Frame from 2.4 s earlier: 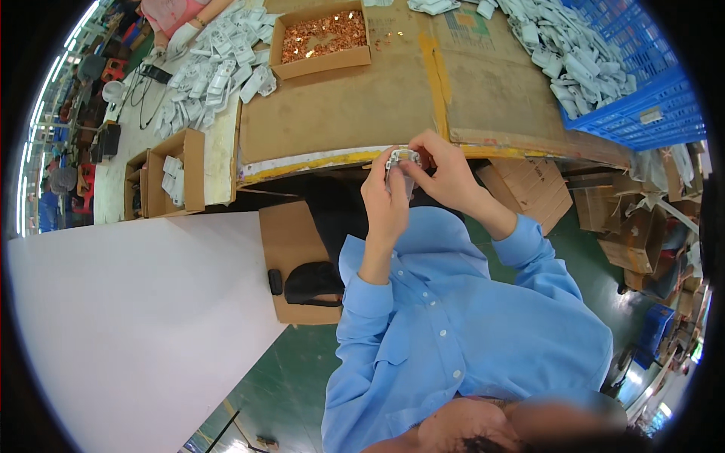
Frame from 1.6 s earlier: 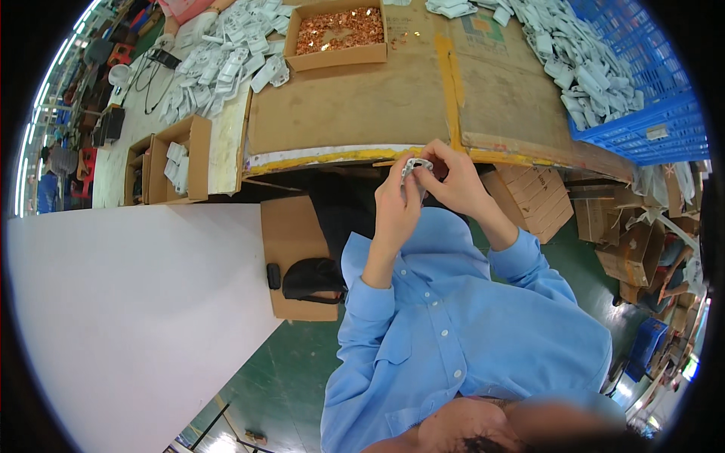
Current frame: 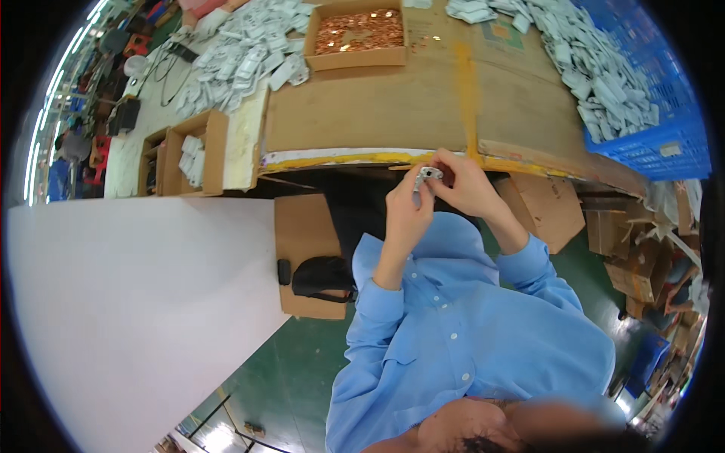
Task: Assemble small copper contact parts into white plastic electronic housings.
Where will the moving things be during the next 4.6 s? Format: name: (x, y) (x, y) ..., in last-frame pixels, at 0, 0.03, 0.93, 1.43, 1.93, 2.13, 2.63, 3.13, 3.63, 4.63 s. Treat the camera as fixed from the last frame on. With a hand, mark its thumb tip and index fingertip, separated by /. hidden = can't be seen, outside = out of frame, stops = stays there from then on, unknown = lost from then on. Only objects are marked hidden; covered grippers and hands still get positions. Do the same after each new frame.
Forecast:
white plastic housing: (426, 179) (426, 179) (360, 154) (214, 91) hidden hidden hidden hidden hidden hidden
left hand: (426, 184)/(426, 166) (427, 183)/(427, 165) (352, 155)/(346, 142) (224, 81)/(213, 84) (352, 108)/(348, 106) (352, 107)/(348, 105) (353, 108)/(349, 107) (357, 106)/(356, 107) (358, 106)/(357, 108) (348, 100)/(350, 106)
right hand: (429, 180)/(435, 172) (429, 180)/(436, 172) (446, 133)/(450, 130) (456, 119)/(462, 116) (459, 117)/(462, 115) (462, 114)/(463, 114) (505, 36)/(517, 29) (503, 32)/(515, 25) (508, 31)/(528, 25) (380, 119)/(380, 97)

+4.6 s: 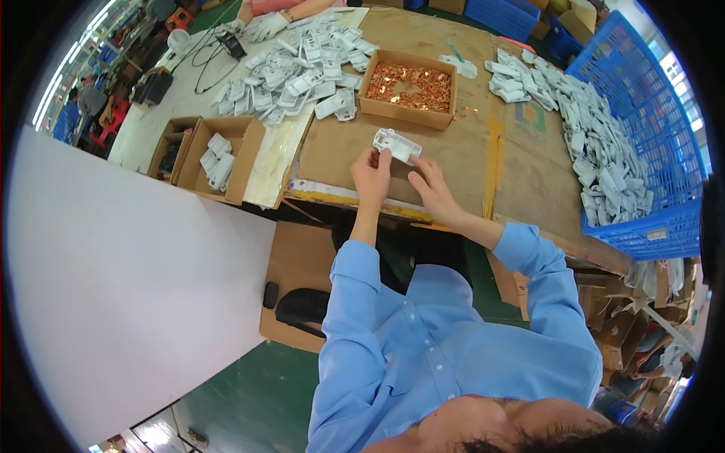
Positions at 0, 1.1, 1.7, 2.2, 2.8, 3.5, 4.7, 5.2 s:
white plastic housing: (398, 146) (386, 151) (388, 152) (391, 149) (414, 177) (434, 213) (440, 218) (435, 222)
small copper contact: hidden hidden hidden hidden (422, 172) (441, 207) hidden hidden
left hand: (386, 150)/(385, 156) (385, 149)/(378, 146) (387, 150)/(379, 146) (391, 150)/(380, 140) (419, 182)/(419, 170) (437, 215)/(441, 202) (437, 217)/(441, 211) (431, 220)/(436, 213)
right hand: (412, 175)/(415, 154) (415, 86)/(414, 84) (414, 87)/(415, 85) (415, 81)/(414, 77) (428, 181)/(429, 179) (447, 217)/(449, 213) (446, 219)/(452, 210) (443, 221)/(449, 214)

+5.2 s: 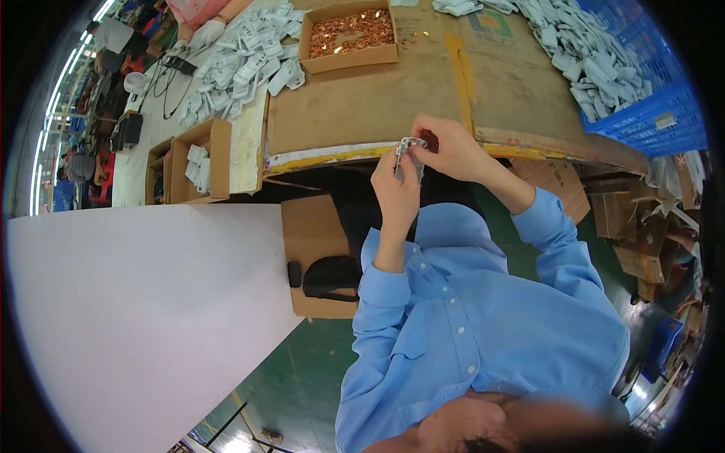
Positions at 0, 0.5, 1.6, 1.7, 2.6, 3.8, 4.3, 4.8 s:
left hand: (405, 152)/(411, 144) (408, 151)/(412, 145) (415, 155)/(417, 143) (419, 155)/(420, 142) (398, 146)/(397, 144) (299, 88)/(301, 92) (304, 87)/(305, 90) (306, 87)/(309, 92)
right hand: (415, 149)/(421, 141) (418, 148)/(426, 142) (421, 149)/(427, 142) (424, 149)/(430, 141) (426, 107)/(432, 109) (456, 61)/(466, 71) (457, 63)/(466, 67) (503, 18)/(507, 7)

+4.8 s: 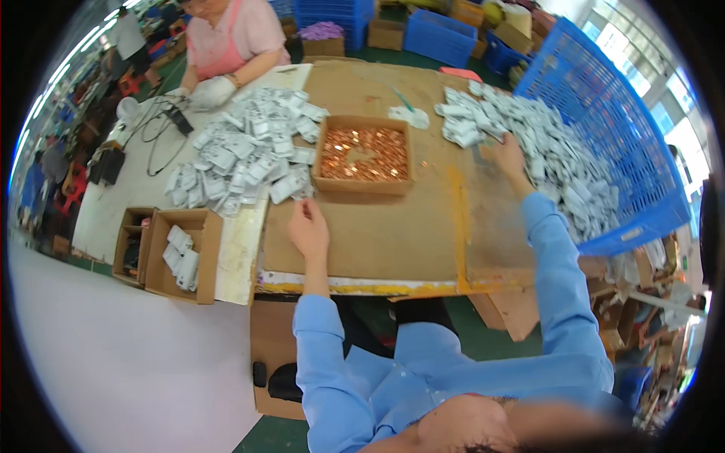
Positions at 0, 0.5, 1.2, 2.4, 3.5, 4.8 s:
white plastic housing: hidden hidden hidden (345, 220) (349, 227) (416, 287)
left hand: (310, 199)/(310, 203) (313, 202)/(312, 205) (321, 195)/(319, 197) (345, 228)/(338, 218) (350, 235)/(337, 216) (423, 292)/(415, 268)
right hand: (498, 144)/(503, 133) (503, 138)/(498, 126) (523, 127)/(521, 119) (378, 142)/(382, 143) (373, 143)/(377, 137) (429, 282)/(431, 277)

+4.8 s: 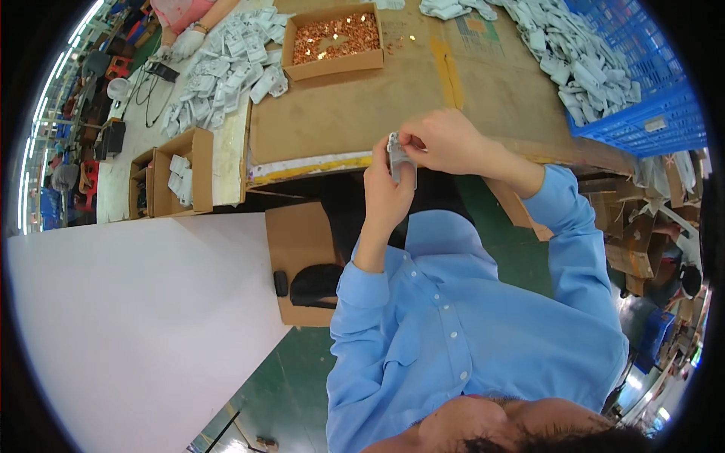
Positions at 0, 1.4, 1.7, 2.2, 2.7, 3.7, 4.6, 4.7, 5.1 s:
white plastic housing: (400, 157) (399, 181) (400, 182) (396, 184) (398, 186) (393, 178) (214, 118) (202, 117) hidden
left hand: (409, 162)/(397, 138) (398, 179)/(402, 169) (397, 182)/(403, 171) (394, 182)/(398, 172) (402, 184)/(401, 170) (395, 176)/(394, 164) (215, 116)/(206, 118) (207, 114)/(195, 118) (206, 97)/(186, 100)
right hand: (411, 149)/(413, 144) (406, 175)/(406, 168) (404, 179)/(408, 170) (405, 181)/(406, 169) (407, 184)/(408, 171) (403, 175)/(404, 162) (484, 22)/(493, 10) (480, 23)/(487, 11) (491, 23)/(502, 21)

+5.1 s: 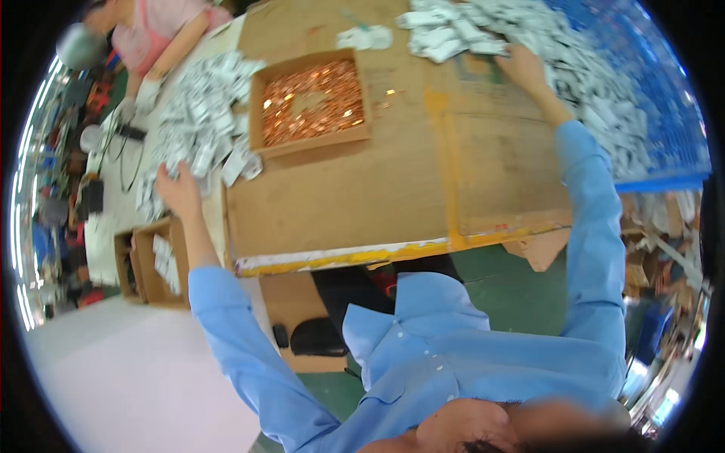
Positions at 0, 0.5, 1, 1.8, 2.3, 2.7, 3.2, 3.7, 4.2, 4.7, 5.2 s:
white plastic housing: hidden (517, 88) (492, 131) (492, 131) (492, 131) (492, 131) (492, 131) (492, 131) hidden hidden hidden
white plastic housing: hidden hidden (532, 102) (340, 275) (343, 284) (343, 282) (355, 271) (407, 303) (412, 311) (416, 315) (414, 321)
left hand: (181, 161)/(160, 165) (284, 222)/(274, 210) (315, 255)/(302, 239) (343, 280)/(336, 255) (348, 286)/(341, 258) (348, 283)/(343, 264) (366, 276)/(354, 254) (419, 307)/(403, 275) (409, 305)/(410, 283) (412, 313)/(418, 293) (410, 316)/(415, 299)
right hand: (498, 56)/(509, 52) (528, 92)/(535, 83) (533, 115)/(533, 83) (337, 109)/(334, 102) (332, 79)/(330, 77) (332, 78)/(330, 74) (372, 243)/(371, 237) (413, 296)/(423, 281) (419, 308)/(419, 294) (424, 313)/(429, 300) (422, 321)/(429, 308)

